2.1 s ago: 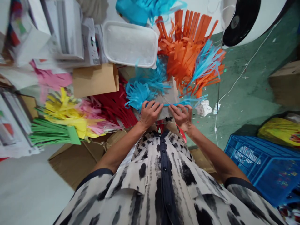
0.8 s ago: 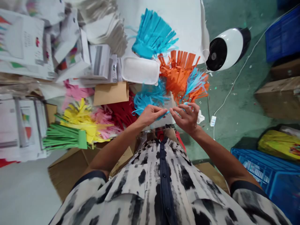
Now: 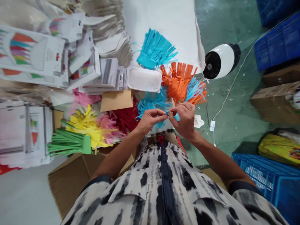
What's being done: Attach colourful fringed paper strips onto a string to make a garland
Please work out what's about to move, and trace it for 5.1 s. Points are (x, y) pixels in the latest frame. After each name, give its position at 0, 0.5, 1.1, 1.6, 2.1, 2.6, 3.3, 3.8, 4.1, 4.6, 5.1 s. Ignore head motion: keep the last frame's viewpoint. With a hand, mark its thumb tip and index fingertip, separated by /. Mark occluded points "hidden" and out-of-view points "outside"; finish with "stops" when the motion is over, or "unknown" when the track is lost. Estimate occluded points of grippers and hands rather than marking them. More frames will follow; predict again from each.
blue fringed paper tassel: (167, 114) (150, 108) (152, 115) (144, 115) (139, 116) (140, 116) (146, 126) (146, 128) (150, 128) (151, 127) (156, 126)
left hand: (169, 117)/(166, 116) (146, 100)/(143, 102) (159, 112)/(157, 113) (149, 110)/(145, 111) (143, 110)/(140, 107) (144, 112)/(144, 112) (154, 122)/(155, 122) (156, 125)/(155, 122) (161, 129)/(158, 122) (161, 125)/(160, 126) (165, 125)/(163, 122)
right hand: (169, 111)/(169, 114) (156, 116)/(155, 118) (155, 108)/(155, 108) (150, 90)/(149, 92) (153, 80)/(152, 81) (146, 110)/(145, 110) (157, 120)/(155, 121) (159, 124)/(158, 125) (162, 124)/(162, 126) (163, 125)/(162, 124) (166, 121)/(167, 122)

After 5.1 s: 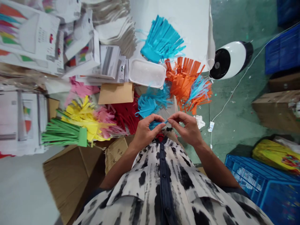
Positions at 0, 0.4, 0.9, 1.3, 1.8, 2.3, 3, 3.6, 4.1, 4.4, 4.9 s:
blue fringed paper tassel: (156, 125) (165, 125) (196, 95) (197, 89) stops
stack of blue fringed paper sheets: (153, 103) (153, 103) (153, 103) (153, 103) (148, 96) (156, 100) (157, 98) (152, 97) stops
left hand: (166, 125)/(164, 122) (169, 123)/(168, 127) (161, 122)/(162, 120) (145, 114)/(147, 111) (133, 101)/(133, 98) (148, 103)/(149, 102) (152, 107)/(152, 97) (155, 120)/(154, 109) (150, 133)/(150, 125) (140, 134)/(140, 129) (102, 101)/(100, 103)
right hand: (167, 121)/(168, 122) (179, 117)/(178, 118) (213, 93)/(209, 88) (186, 105)/(184, 98) (154, 122)/(148, 116) (166, 113)/(163, 112) (166, 96)/(164, 91) (165, 95)/(165, 85) (158, 109)/(153, 102) (159, 108)/(156, 103) (150, 103)/(149, 101)

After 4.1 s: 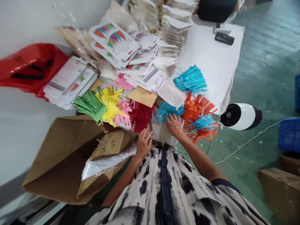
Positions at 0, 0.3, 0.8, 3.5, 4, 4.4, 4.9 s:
folded tan paper sheet: (143, 97) (143, 97) (143, 97) (111, 88) stops
left hand: (150, 139)/(153, 132) (143, 135)/(145, 131) (132, 97)/(129, 97) unknown
right hand: (166, 123)/(165, 116) (168, 122)/(167, 118) (164, 115)/(163, 113) (142, 108)/(140, 110) (146, 121)/(143, 113) (150, 121)/(148, 114) (166, 119)/(167, 112)

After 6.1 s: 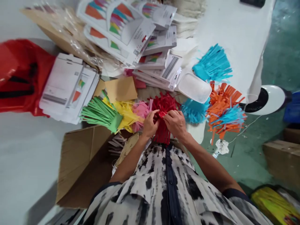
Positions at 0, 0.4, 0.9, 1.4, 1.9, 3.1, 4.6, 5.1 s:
red fringed paper sheet: (162, 117) (159, 116) (160, 116) (161, 118) (221, 123) (219, 138) (218, 135) (198, 132)
left hand: (159, 119)/(160, 111) (160, 119)/(158, 107) (156, 118)/(159, 107) (158, 118)/(158, 108) (153, 110)/(156, 104) (220, 142)/(210, 139) (197, 126)/(209, 121) (191, 144)/(199, 139)
right hand: (164, 117)/(164, 119) (161, 114)/(160, 114) (163, 113)/(164, 115) (162, 112)/(162, 113) (251, 129)/(262, 126) (230, 143)/(221, 142) (224, 147)/(218, 141) (195, 143)/(192, 137)

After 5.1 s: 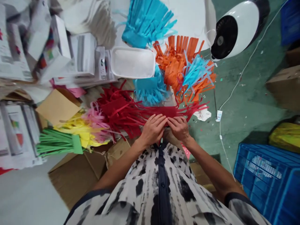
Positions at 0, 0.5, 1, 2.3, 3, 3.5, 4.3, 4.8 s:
left hand: (161, 129)/(168, 121) (158, 117)/(157, 118) (155, 113)/(155, 113) unknown
right hand: (170, 124)/(164, 120) (171, 114)/(171, 114) (170, 109)/(174, 114) (174, 118)/(168, 112) (174, 116)/(171, 110) (172, 114)/(168, 111) (174, 117)/(169, 116) (171, 124)/(164, 118)

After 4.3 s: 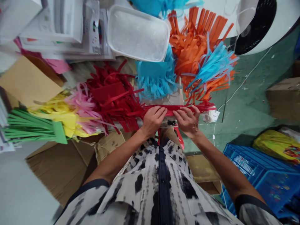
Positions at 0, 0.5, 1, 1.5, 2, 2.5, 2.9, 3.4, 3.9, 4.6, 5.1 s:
left hand: (163, 115)/(168, 110) (163, 116)/(168, 110) (164, 116)/(168, 110) (163, 116)/(168, 111) (159, 111)/(157, 110) (158, 108)/(155, 108) (161, 115)/(166, 112) (164, 111)/(167, 110) (160, 108)/(159, 108) (164, 111)/(167, 111) (164, 109)/(166, 110)
right hand: (178, 114)/(173, 113) (175, 122)/(169, 115) (175, 119)/(173, 113) (183, 120)/(178, 114) (178, 111)/(178, 113) (176, 110)/(178, 110) (179, 118)/(172, 112) (172, 115)/(169, 110) (174, 107)/(176, 108) (174, 112)/(168, 109) (174, 111)/(169, 108)

